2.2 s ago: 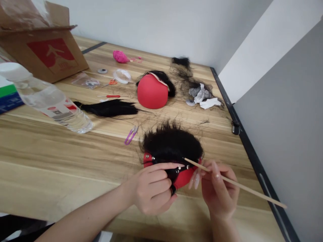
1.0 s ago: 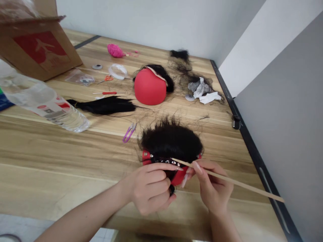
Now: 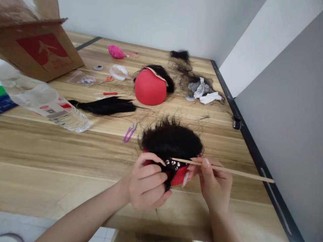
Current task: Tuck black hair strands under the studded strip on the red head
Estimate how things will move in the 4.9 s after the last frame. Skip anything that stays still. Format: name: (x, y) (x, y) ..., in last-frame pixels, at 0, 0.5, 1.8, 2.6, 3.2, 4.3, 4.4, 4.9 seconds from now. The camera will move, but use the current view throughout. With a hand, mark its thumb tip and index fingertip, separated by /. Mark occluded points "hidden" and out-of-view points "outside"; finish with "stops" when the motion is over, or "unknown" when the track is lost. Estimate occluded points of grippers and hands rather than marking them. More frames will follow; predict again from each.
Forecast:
thin wooden stick: (221, 169) (217, 166) (211, 161) (215, 160) (216, 162) (215, 159) (215, 159) (211, 158)
left hand: (170, 185)/(161, 190) (168, 171)/(162, 175) (170, 170)/(161, 174) (168, 169)/(161, 173) (170, 166)/(162, 172) (172, 163)/(165, 169) (172, 163)/(166, 170) (169, 167)/(160, 175)
right hand: (200, 161)/(193, 161) (202, 157)/(194, 159) (207, 154)/(200, 160) (202, 172)/(206, 166) (204, 157)/(196, 159) (226, 154)/(201, 158) (225, 154)/(201, 157) (219, 153)/(201, 157)

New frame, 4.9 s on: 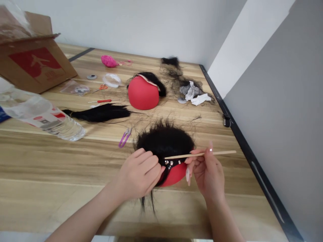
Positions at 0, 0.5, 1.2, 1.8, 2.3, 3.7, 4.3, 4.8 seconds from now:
long lock of black hair: (159, 183) (164, 180) (167, 182) stops
left hand: (162, 167)/(154, 175) (165, 188)/(158, 199) (165, 188)/(158, 200) (167, 188)/(160, 197) (168, 187)/(160, 197) (167, 190)/(159, 197) (167, 189)/(158, 196) (167, 189)/(159, 193)
right hand: (206, 150)/(192, 154) (204, 150)/(193, 155) (205, 152)/(194, 154) (202, 152)/(193, 155) (201, 152)/(193, 154) (200, 153)/(192, 156) (203, 149)/(190, 156) (205, 149)/(190, 162)

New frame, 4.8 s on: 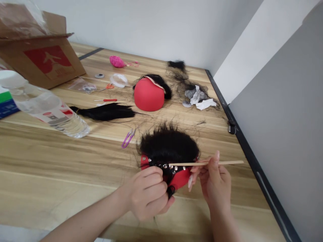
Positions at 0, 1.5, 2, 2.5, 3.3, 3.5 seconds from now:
thin wooden stick: (206, 163) (215, 159) (227, 159) (225, 161) (206, 189) (204, 186)
long lock of black hair: (170, 189) (168, 190) (165, 192) (169, 184) (165, 181) (165, 179)
left hand: (171, 194)/(162, 198) (170, 200)/(163, 206) (166, 203)/(160, 206) (171, 190)/(164, 196) (171, 190)/(170, 190) (175, 189)/(168, 188)
right hand: (212, 156)/(196, 168) (222, 154)/(207, 154) (233, 151)/(217, 151) (224, 155)/(216, 151) (182, 197)/(176, 184) (181, 194)/(170, 180)

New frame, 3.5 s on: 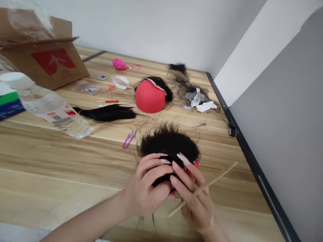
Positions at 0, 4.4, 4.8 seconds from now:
long lock of black hair: (165, 179) (167, 189) (167, 189)
left hand: (175, 190)/(167, 189) (170, 200)/(165, 203) (171, 201)/(164, 204)

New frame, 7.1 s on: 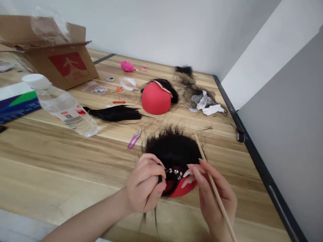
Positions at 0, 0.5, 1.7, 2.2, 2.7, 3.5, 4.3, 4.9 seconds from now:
thin wooden stick: (213, 186) (213, 186) (216, 187) (218, 187) (218, 186) (220, 189) (231, 189) (228, 195)
long lock of black hair: (167, 188) (168, 187) (171, 185) (171, 187) (169, 186) (174, 190) (174, 187) (174, 186)
left hand: (163, 186)/(164, 188) (168, 191)/(167, 196) (171, 195)/(169, 199) (174, 200)/(167, 205) (172, 195)/(169, 202) (180, 207)/(168, 211) (177, 201)/(165, 209) (174, 196)/(166, 203)
right hand: (197, 176)/(201, 162) (191, 178)/(201, 161) (191, 182)/(203, 168) (192, 176)/(202, 163) (198, 178)/(202, 178) (256, 197)/(208, 176) (215, 173)/(212, 180) (199, 176)/(195, 180)

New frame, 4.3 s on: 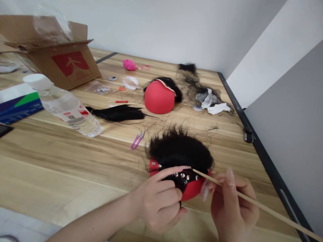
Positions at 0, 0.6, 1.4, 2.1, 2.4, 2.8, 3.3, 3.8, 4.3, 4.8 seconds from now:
thin wooden stick: (245, 197) (241, 203) (234, 205) (233, 205) (233, 205) (243, 205) (245, 198) (248, 199) (247, 198) (243, 192)
long lock of black hair: (181, 192) (180, 191) (180, 191) (180, 190) (180, 190) (180, 190) (180, 191) (172, 195) (175, 197) (177, 196)
left hand: (185, 208)/(172, 216) (181, 203)/(173, 209) (181, 201)/(174, 209) (181, 201)/(173, 208) (180, 202)/(173, 209) (182, 201)/(174, 208) (180, 206)/(175, 208) (180, 190)/(170, 186) (180, 179)/(173, 183) (180, 177)/(175, 183)
right hand: (226, 178)/(222, 185) (207, 181)/(203, 185) (204, 187)/(201, 187) (204, 187)/(200, 189) (204, 186)/(200, 187) (207, 182)/(202, 187) (220, 180)/(202, 182) (225, 184)/(205, 179) (238, 183)/(212, 181) (238, 180)/(211, 180)

